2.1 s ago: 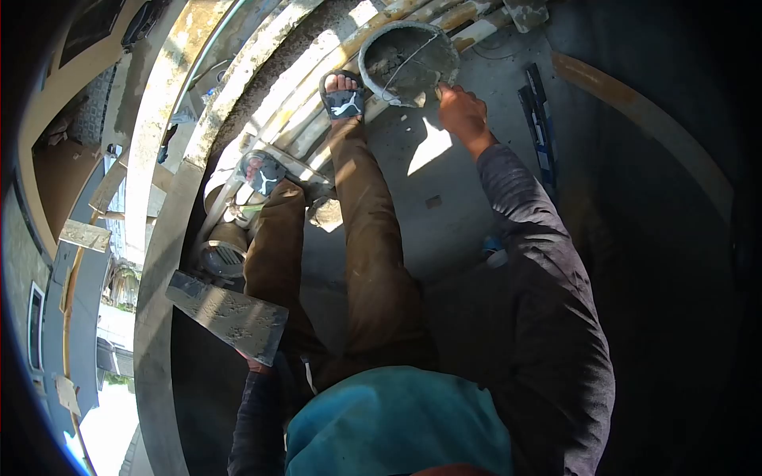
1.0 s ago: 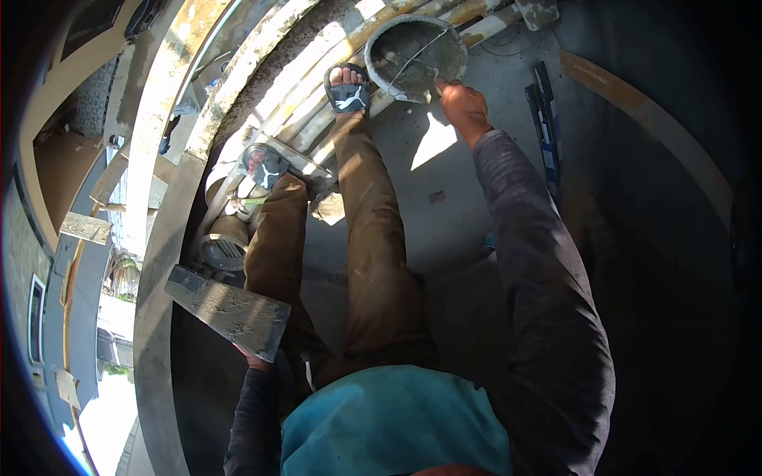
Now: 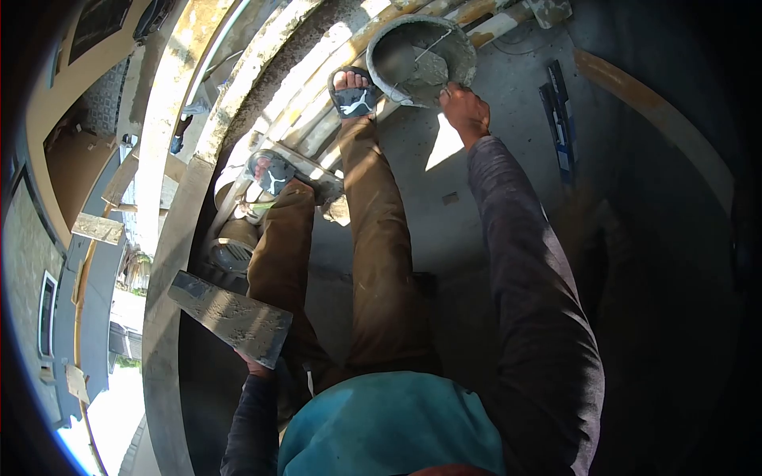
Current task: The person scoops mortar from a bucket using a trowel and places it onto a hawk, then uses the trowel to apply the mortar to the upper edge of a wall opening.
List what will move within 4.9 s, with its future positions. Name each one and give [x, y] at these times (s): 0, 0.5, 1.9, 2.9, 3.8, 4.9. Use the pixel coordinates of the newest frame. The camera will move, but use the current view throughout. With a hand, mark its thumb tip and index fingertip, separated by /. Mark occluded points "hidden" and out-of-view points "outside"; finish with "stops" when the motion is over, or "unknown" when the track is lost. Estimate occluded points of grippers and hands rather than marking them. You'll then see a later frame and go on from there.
pointed trowel with wooden handle: [433, 73] [421, 70] outside hidden hidden outside
rectangular metal hawk (plastering float): [232, 318] [230, 317] outside [147, 425] [136, 442] [126, 455]
left hand: [228, 331]/[244, 311] [225, 331]/[239, 312] outside [159, 433]/[140, 422] [140, 448]/[125, 437] [131, 458]/[117, 453]
right hand: [444, 89]/[451, 84] [436, 83]/[444, 75] outside unknown

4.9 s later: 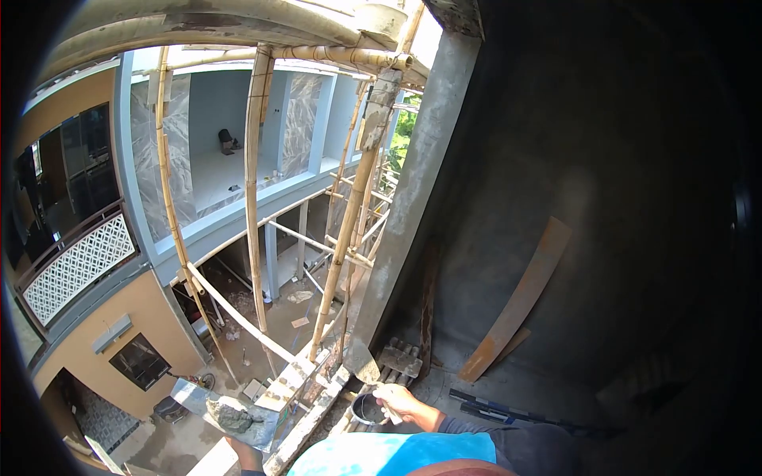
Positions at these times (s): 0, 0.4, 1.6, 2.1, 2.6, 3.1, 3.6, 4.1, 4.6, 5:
pointed trowel with wooden handle: [366, 370] [357, 368] [392, 355] [403, 357] [401, 358] [399, 355] [387, 355] [308, 402] [325, 411] [311, 391]
rectangular metal hawk (plastering float): [226, 414] [232, 417] [228, 425] [227, 425] [226, 425] [225, 425] [230, 422] [245, 403] [252, 392] [262, 385]
right hand: [375, 389]/[376, 394] [372, 390]/[373, 394] [394, 377]/[395, 379] [403, 375]/[405, 379] [401, 376]/[403, 381] [400, 375]/[401, 379] [392, 380]/[394, 378] [352, 409]/[343, 392] [368, 399]/[354, 385] [356, 385]/[340, 372]

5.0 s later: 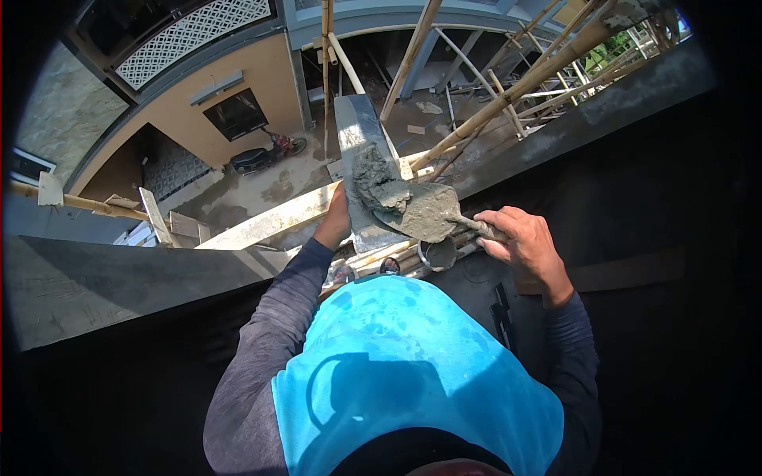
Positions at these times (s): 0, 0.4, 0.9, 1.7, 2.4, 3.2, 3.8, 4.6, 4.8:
pointed trowel with wooden handle: [433, 213] [491, 170] [673, 82] [631, 64] hidden [557, 211] [504, 162] [465, 199] [463, 168]
rectangular metal hawk (plastering float): [370, 173] [400, 128] [479, 19] [362, 64] [321, 130] [400, 179] [409, 145] [399, 127] [405, 132]
left hand: [355, 176]/[369, 172] [388, 120]/[407, 120] [468, 18]/[484, 16] [353, 62]/[380, 55] [304, 138]/[319, 129] [394, 186]/[400, 175] [399, 154]/[405, 143] [396, 144]/[401, 125] [403, 149]/[409, 132]
right hand: [486, 240]/[483, 215] [550, 220]/[549, 188] [714, 189]/[711, 138] [695, 164]/[686, 111] unknown

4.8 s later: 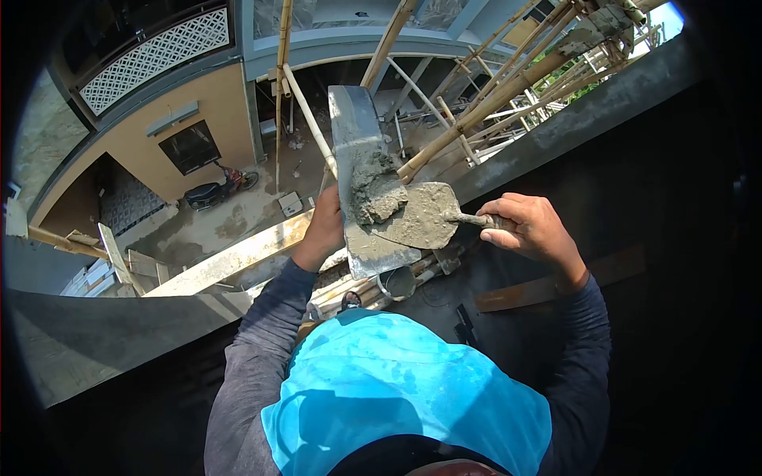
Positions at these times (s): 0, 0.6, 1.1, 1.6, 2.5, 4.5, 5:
pointed trowel with wooden handle: [426, 215] [482, 165] hidden [461, 172] [417, 212] hidden [546, 67]
rectangular metal hawk (plastering float): [369, 182] [353, 176] [273, 200] [309, 206] [351, 199] hidden hidden
left hand: [368, 200]/[373, 182] [333, 173]/[358, 169] [253, 204]/[271, 194] [303, 219]/[307, 208] [354, 223]/[360, 192] unknown
right hand: [486, 237]/[486, 213] [554, 207]/[553, 173] unknown

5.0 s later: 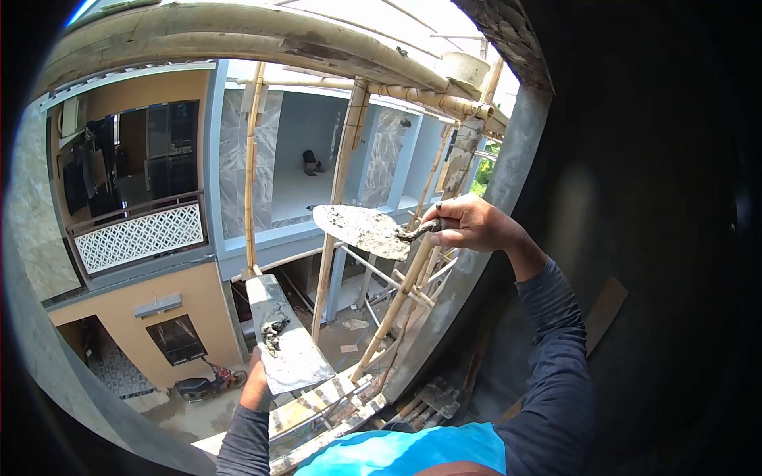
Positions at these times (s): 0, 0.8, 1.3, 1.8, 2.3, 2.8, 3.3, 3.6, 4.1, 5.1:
pointed trowel with wooden handle: [373, 232] [361, 353] [352, 314] [362, 290] [372, 349] [404, 306] [427, 205] [378, 349] [349, 303] [467, 131]
rectangular metal hawk (plastering float): hidden [295, 317] [308, 324] [316, 331] [305, 329] [298, 341] [286, 348] [296, 333] [302, 350] [257, 414]
right hand: [434, 237]/[428, 219] [416, 335]/[406, 320] [406, 312]/[397, 296] [417, 294]/[408, 278] [415, 341]/[409, 329] [457, 283]/[448, 274] [476, 217]/[478, 217] [430, 336]/[422, 321] [406, 298]/[394, 283] [506, 160]/[513, 150]

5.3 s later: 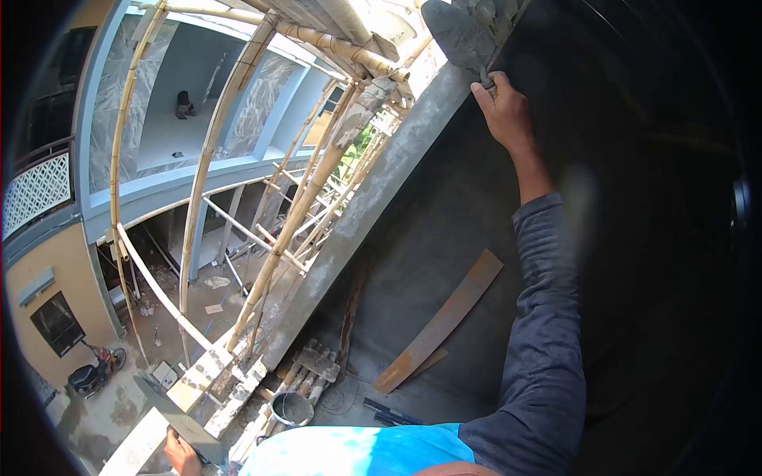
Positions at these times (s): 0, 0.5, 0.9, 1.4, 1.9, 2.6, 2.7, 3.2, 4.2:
pointed trowel with wooden handle: [462, 39] [464, 2] outside outside [236, 315] [332, 311] [331, 310] [494, 10] [509, 25]
rectangular metal hawk (plastering float): [181, 422] [174, 421] [164, 428] [171, 431] [160, 435] [171, 432] [174, 431] [185, 416] [176, 426]
left hand: [179, 432]/[179, 422] [178, 434]/[174, 422] [167, 442]/[163, 431] [172, 445]/[169, 434] [166, 453]/[168, 450] [170, 445]/[170, 438] [172, 441]/[171, 433] [179, 431]/[181, 424] [177, 440]/[175, 429]
right hand: [472, 84]/[486, 76] [485, 25]/[493, 32] [496, 2]/[501, 14] outside/[504, 2] [357, 304]/[336, 274] [350, 324]/[350, 332] [352, 321]/[352, 323] [492, 29]/[512, 21] [514, 64]/[528, 57]

